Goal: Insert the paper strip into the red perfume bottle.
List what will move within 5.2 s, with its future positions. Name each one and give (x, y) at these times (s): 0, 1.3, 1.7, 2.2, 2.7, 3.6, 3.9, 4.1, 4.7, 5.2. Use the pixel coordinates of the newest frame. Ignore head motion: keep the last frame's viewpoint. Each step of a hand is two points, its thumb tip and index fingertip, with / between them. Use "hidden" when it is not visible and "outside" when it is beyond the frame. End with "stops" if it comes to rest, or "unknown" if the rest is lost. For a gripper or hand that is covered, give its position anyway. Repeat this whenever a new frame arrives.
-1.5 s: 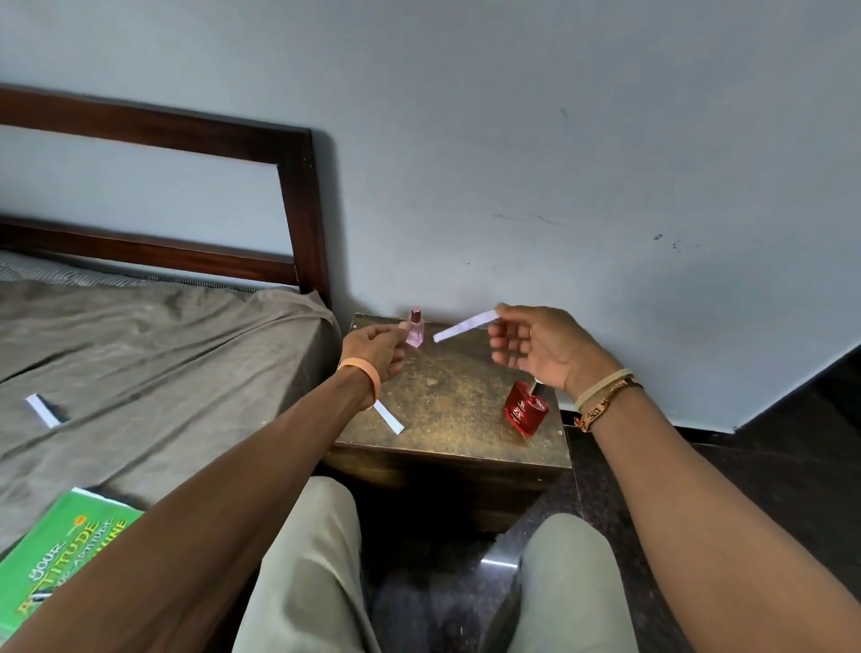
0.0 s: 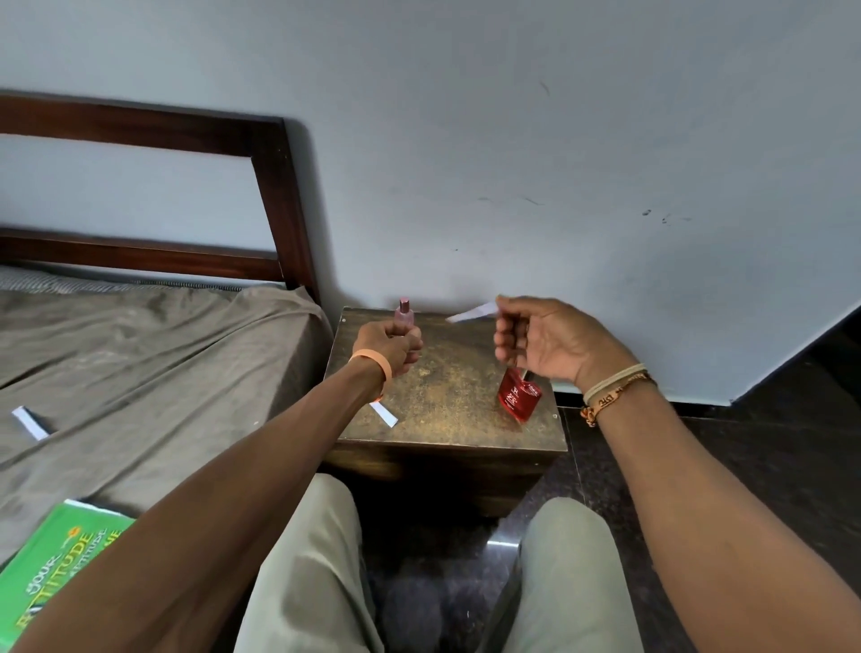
white paper strip: (474, 312) (468, 364) (473, 360) (489, 332) (483, 345) (488, 354) stops
left hand: (419, 333)/(418, 334) (425, 353)/(424, 346) (479, 331)/(476, 327) (491, 309)/(491, 306) (482, 326)/(483, 325) (480, 337)/(481, 335) (483, 335)/(481, 332) (484, 335)/(483, 332) (479, 334)/(479, 324) (540, 406)/(511, 352)
right hand: (490, 313)/(492, 321) (487, 341)/(489, 349) (487, 328)/(494, 337) (495, 305)/(499, 314) (484, 323)/(489, 329) (483, 330)/(482, 334) (484, 330)/(482, 332) (485, 329)/(482, 332) (505, 306)/(501, 314) (514, 362)/(508, 335)

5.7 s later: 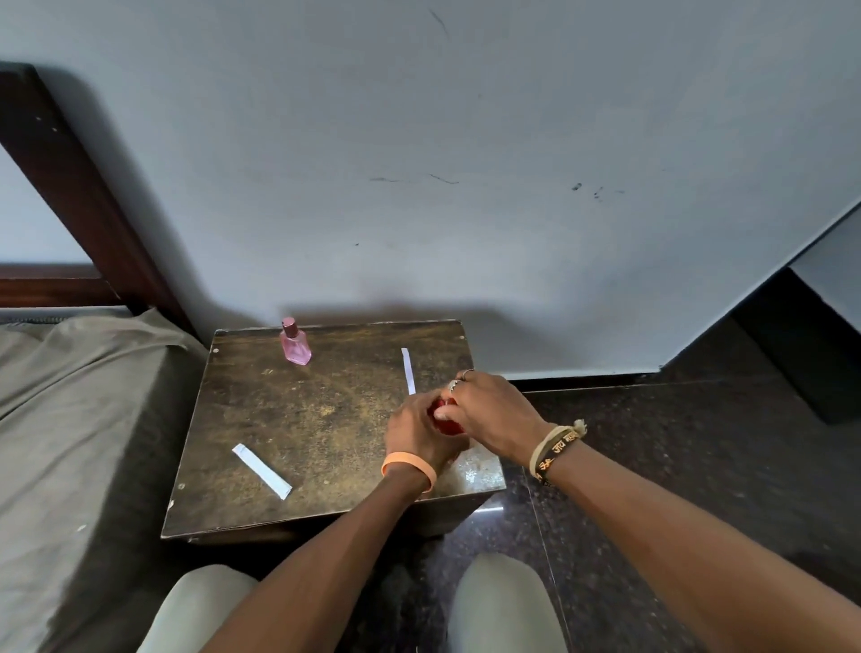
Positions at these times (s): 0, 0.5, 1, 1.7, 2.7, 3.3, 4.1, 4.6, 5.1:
left hand: (468, 435)/(454, 409) (464, 435)/(453, 418) (465, 433)/(458, 416) (467, 436)/(456, 419) (466, 437)/(450, 420) (469, 436)/(451, 398) (466, 434)/(449, 415) (466, 436)/(449, 416) (468, 436)/(448, 427)
right hand: (436, 404)/(444, 403) (435, 407)/(434, 386) (446, 420)/(438, 396) (450, 423)/(438, 403) (424, 409)/(440, 388) (437, 414)/(464, 406) (437, 390)/(455, 405) stops

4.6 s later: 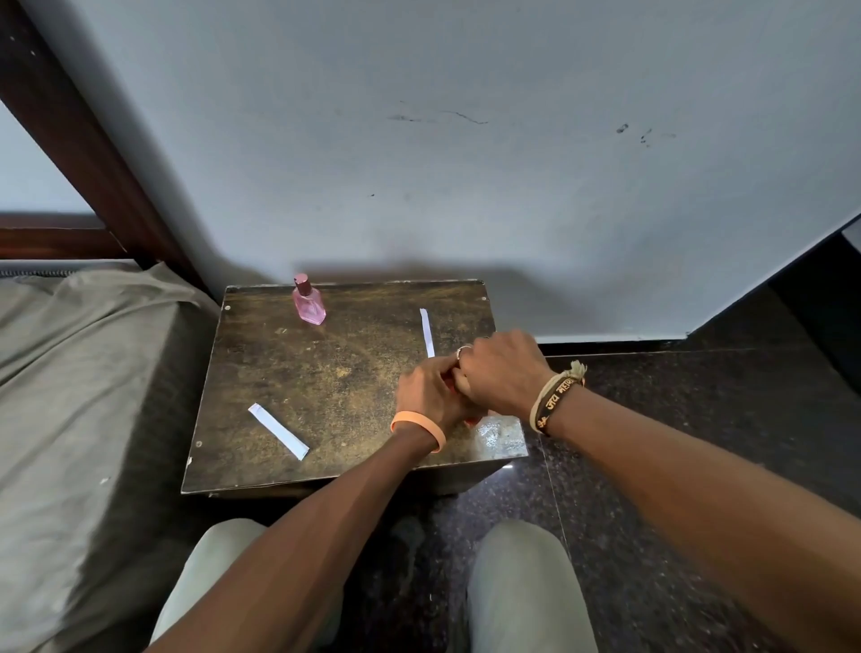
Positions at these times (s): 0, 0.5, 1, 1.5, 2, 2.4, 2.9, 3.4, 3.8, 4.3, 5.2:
red perfume bottle: (463, 392) (464, 391) (464, 390) (462, 391) (463, 391) (462, 390) (463, 390) (464, 390) (464, 390) (472, 389) (444, 307)
left hand: (490, 403)/(472, 381) (492, 403)/(472, 394) (493, 400)/(473, 388) (493, 399)/(475, 385) (490, 398)/(474, 386) (493, 401)/(471, 383) (493, 400)/(474, 388) (495, 399)/(478, 377) (493, 402)/(478, 376) (459, 403)/(456, 349) (419, 305)/(426, 285)
right hand: (455, 356)/(476, 370) (457, 359)/(482, 368) (463, 363)/(483, 365) (458, 355)/(477, 371) (458, 366)/(479, 367) (452, 356)/(473, 362) (465, 368)/(477, 361) (460, 356)/(484, 369) (458, 354)/(474, 357) (461, 407)/(478, 383) (457, 311)/(456, 290)

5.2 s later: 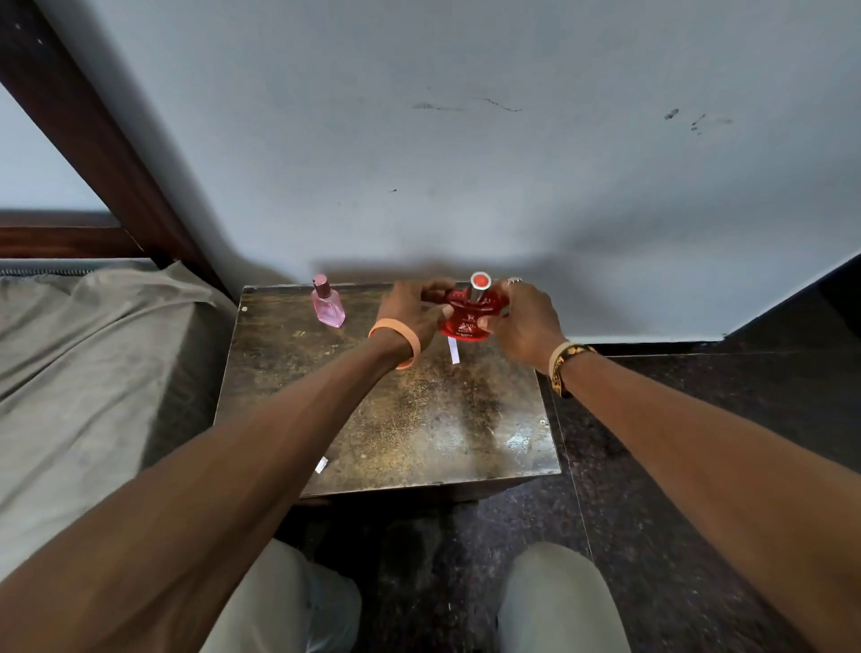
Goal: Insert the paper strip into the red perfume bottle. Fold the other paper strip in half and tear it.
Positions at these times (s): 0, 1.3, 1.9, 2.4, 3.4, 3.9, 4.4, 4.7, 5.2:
red perfume bottle: (472, 312) (452, 297) stops
white paper strip: (321, 464) (321, 464) (321, 464) (321, 464) (321, 464) (321, 464) (321, 464) (294, 444) (297, 417)
left hand: (445, 310)/(453, 288) (431, 296)/(433, 277) (430, 306)/(428, 266) (431, 294)/(419, 256) (328, 362)/(334, 328) (204, 430)/(215, 421) (265, 425)/(263, 424) (276, 424)/(269, 412) (294, 423)/(280, 411)
right hand: (486, 317)/(485, 294) (466, 300)/(467, 275) (471, 307)/(468, 274) (477, 301)/(483, 260) (416, 377)/(452, 301) (237, 454)/(264, 391) (297, 444)/(292, 448) (304, 442)/(295, 436) (285, 428)/(307, 431)

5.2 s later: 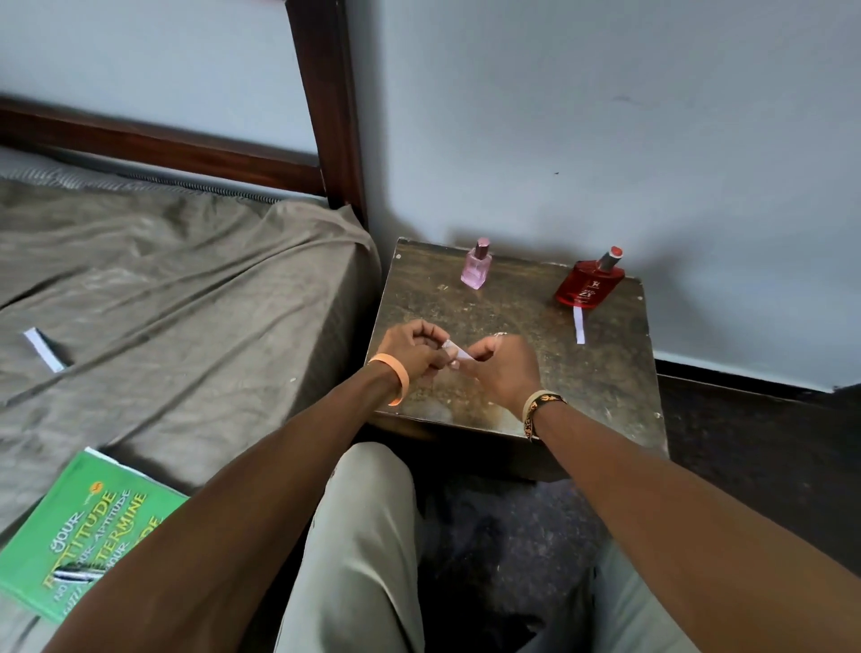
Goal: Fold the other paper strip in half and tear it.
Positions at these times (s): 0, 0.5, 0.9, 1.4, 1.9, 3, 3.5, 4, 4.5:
white paper strip: (459, 351) (582, 360) (634, 345) (597, 335) (575, 328) (566, 303) (575, 364) (561, 371) (533, 373)
left hand: (453, 357)/(445, 344) (560, 352)/(560, 343) (564, 324)/(559, 324) (532, 329)/(527, 326) (519, 327)/(515, 326) (515, 322)/(518, 312) (546, 347)/(549, 334) (541, 359)/(544, 355) (514, 361)/(518, 358)
right hand: (447, 358)/(462, 366) (594, 370)/(592, 371) (648, 357)/(671, 371) (636, 337)/(631, 322) (612, 324)/(608, 308) (521, 380)/(519, 382) (549, 354)/(554, 355) (544, 360)/(551, 367) (520, 369)/(528, 378)

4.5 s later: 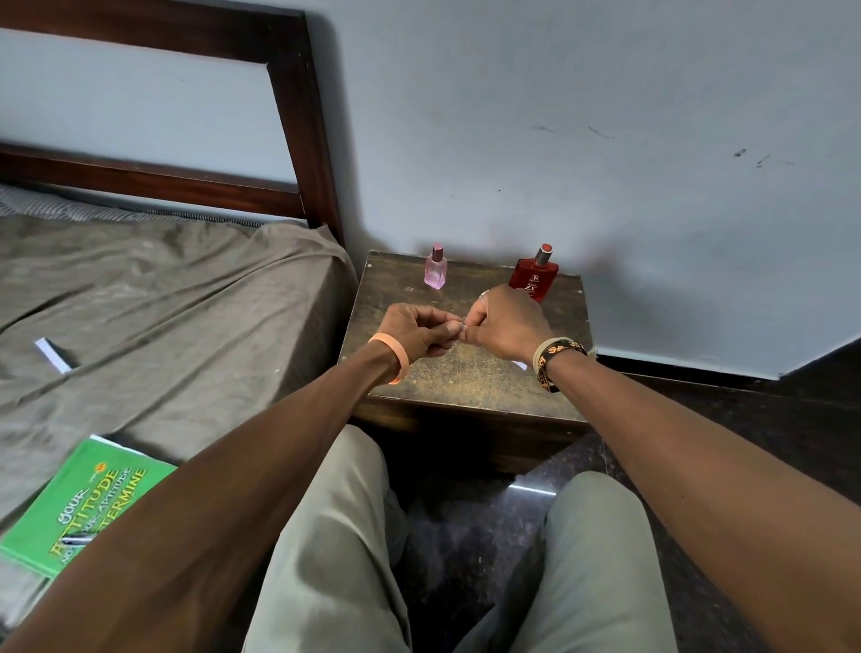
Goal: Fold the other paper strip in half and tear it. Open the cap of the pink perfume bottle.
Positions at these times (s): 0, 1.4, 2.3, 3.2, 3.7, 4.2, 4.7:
white paper strip: (464, 329) (383, 354) (395, 336) stops
white paper strip: (518, 364) (409, 352) (464, 349) (479, 367) stops
left hand: (456, 329)/(459, 326) (391, 325)/(388, 324) (461, 313)/(457, 314) (471, 367)/(473, 359) (472, 368)/(475, 362) (448, 344)/(451, 339) (422, 268)/(419, 255)
right hand: (461, 334)/(466, 340) (392, 326)/(395, 328) (458, 331)/(464, 318) (476, 376)/(488, 364) (469, 370)/(482, 369) (494, 352)/(499, 345) (451, 284)/(461, 273)

